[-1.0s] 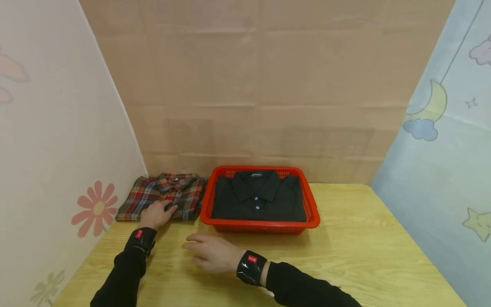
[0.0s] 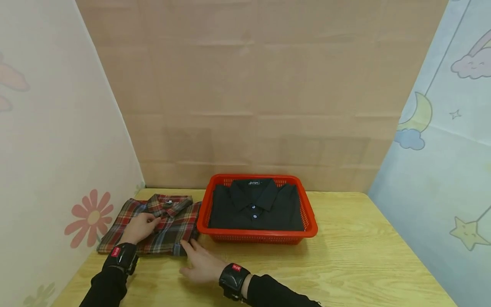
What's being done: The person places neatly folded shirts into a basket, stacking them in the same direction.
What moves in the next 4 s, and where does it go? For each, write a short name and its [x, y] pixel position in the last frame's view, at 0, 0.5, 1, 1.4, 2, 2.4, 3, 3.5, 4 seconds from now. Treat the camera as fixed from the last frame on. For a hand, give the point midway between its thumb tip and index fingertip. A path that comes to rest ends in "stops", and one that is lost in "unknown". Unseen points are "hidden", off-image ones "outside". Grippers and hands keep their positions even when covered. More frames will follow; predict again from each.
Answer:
folded red plaid shirt: hidden [156, 226] [158, 225] [158, 230] [156, 237] [155, 234] [154, 227] [159, 221] [172, 211]

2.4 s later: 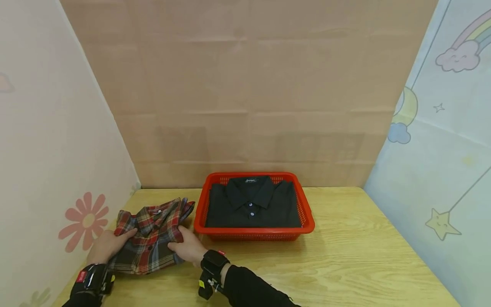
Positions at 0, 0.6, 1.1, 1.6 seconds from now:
folded red plaid shirt: [151, 236] [149, 228] [155, 221] [168, 211]
left hand: [124, 238] [119, 231] [124, 221] [138, 212]
right hand: [173, 237] [172, 227] [182, 217] [198, 203]

